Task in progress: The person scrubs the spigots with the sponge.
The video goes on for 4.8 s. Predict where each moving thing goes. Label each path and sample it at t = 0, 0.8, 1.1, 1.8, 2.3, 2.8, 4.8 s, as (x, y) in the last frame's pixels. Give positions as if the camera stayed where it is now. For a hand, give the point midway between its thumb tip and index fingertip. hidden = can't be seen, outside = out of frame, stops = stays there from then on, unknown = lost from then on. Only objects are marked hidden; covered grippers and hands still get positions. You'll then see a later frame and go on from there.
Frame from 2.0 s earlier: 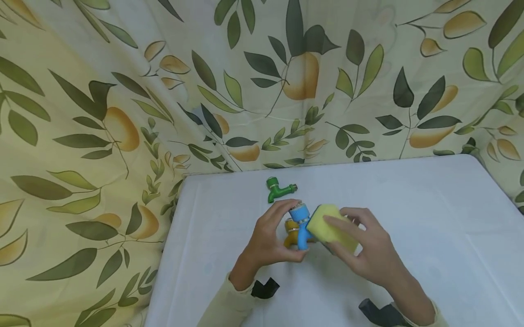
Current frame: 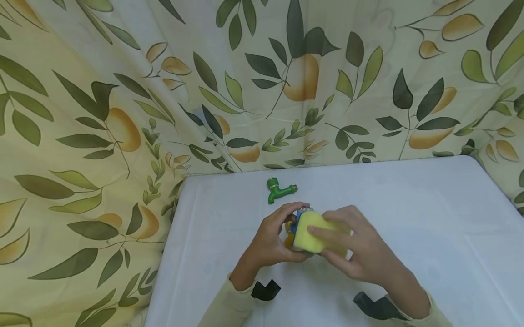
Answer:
yellow sponge: (318, 233) (316, 236) (317, 230) (329, 218) (329, 219) (326, 222) (315, 230)
blue spigot: (296, 226) (291, 227) (291, 229) (304, 226) (306, 229) (304, 231) (297, 216)
left hand: (317, 229) (318, 229) (316, 225) (316, 221) (309, 227) (308, 228) (303, 223)
right hand: (324, 239) (321, 237) (324, 231) (330, 220) (332, 220) (330, 221) (323, 224)

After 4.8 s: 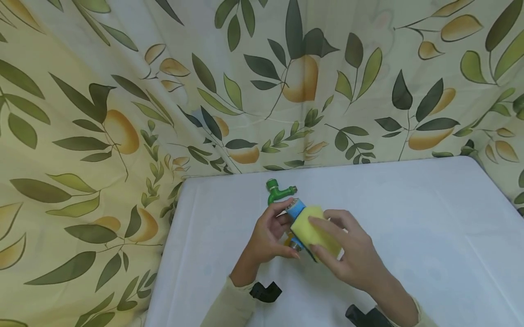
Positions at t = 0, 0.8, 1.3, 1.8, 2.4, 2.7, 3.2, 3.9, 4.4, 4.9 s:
yellow sponge: (315, 232) (312, 232) (311, 231) (310, 232) (321, 221) (325, 220) (324, 221) (319, 223) (330, 214) (331, 214)
blue spigot: (296, 218) (293, 210) (299, 202) (298, 202) (293, 208) (293, 210) (293, 212) (297, 229) (302, 230) (302, 232)
left hand: (303, 225) (292, 206) (297, 208) (293, 210) (291, 210) (291, 209) (292, 208) (304, 217) (318, 231) (322, 238)

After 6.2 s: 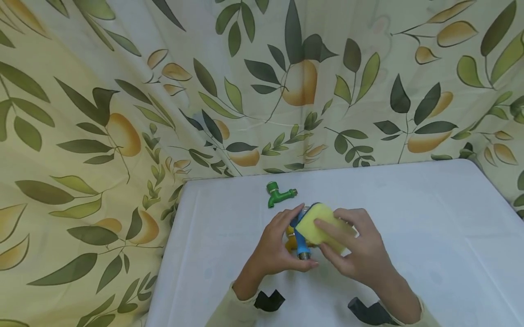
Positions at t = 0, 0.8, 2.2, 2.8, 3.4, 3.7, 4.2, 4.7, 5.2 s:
yellow sponge: (322, 229) (323, 222) (332, 213) (326, 217) (321, 220) (329, 211) (321, 212) (338, 212) (341, 215)
blue spigot: (300, 237) (296, 227) (295, 221) (295, 220) (300, 226) (304, 220) (300, 226) (300, 221) (298, 222)
left hand: (321, 234) (314, 223) (306, 217) (306, 215) (312, 222) (319, 232) (325, 242) (305, 222) (301, 218)
right hand: (333, 227) (327, 222) (333, 214) unknown

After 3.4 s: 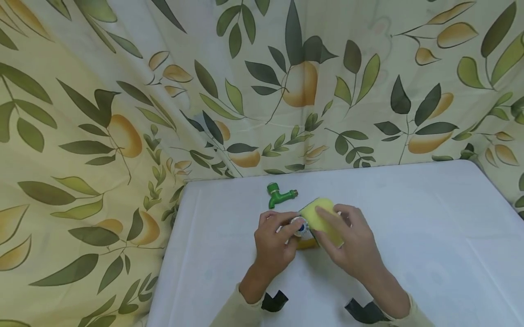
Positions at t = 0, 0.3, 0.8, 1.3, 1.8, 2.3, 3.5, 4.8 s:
yellow sponge: (322, 221) (329, 212) (322, 213) (339, 212) (342, 216) (346, 223) (349, 232) (350, 234)
blue spigot: (300, 226) (306, 221) (301, 226) (303, 221) (300, 225) (288, 207) (293, 212) (290, 205)
left hand: (312, 223) (320, 233) (326, 243) (306, 223) (301, 219) (293, 197) (296, 204) (275, 196)
right hand: (332, 215) (335, 210) (329, 215) (347, 205) (347, 209) (351, 217) (354, 226) (354, 227)

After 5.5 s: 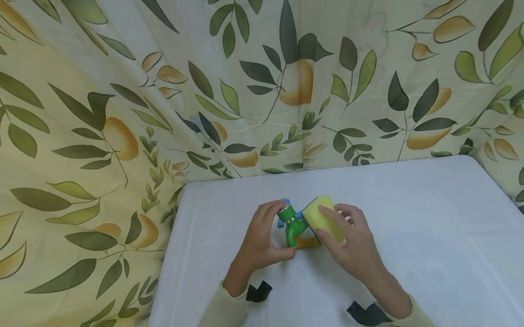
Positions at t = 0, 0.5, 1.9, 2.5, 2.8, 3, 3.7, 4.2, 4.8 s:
yellow sponge: (323, 219) (331, 217) (316, 232) (309, 239) (324, 219) (310, 237) (315, 237) (318, 240) (317, 241)
green spigot: (292, 225) (299, 229) (296, 225) (295, 218) (301, 231) (295, 218) (296, 224) (297, 224) (295, 228)
left hand: (301, 225) (306, 229) (313, 231) (312, 231) (311, 231) (311, 230) (311, 234) (312, 233) (314, 240)
right hand: (328, 221) (335, 219) (322, 235) (317, 241) (328, 223) (318, 240) (321, 241) stops

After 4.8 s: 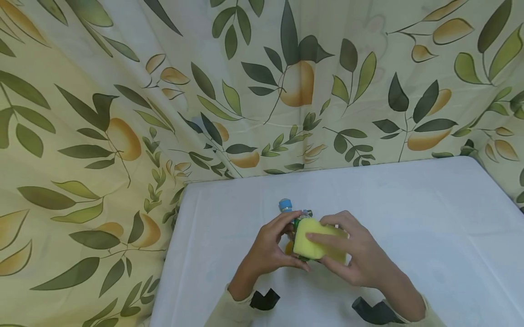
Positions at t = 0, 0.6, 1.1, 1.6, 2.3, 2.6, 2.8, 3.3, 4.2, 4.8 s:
yellow sponge: (318, 240) (322, 223) (317, 228) (320, 225) (321, 224) (325, 224) (323, 227) (319, 230) (312, 243) (313, 242)
green spigot: (296, 226) (302, 240) (296, 240) (300, 239) (300, 234) (302, 236) (301, 238) (298, 239) (297, 215) (296, 216)
left hand: (315, 239) (316, 239) (315, 236) (313, 229) (310, 227) (303, 233) (302, 230) (305, 231) (301, 226) (299, 228)
right hand: (322, 243) (326, 229) (321, 234) (324, 229) (323, 228) (328, 224) (328, 226) (328, 226) (319, 241) (317, 248)

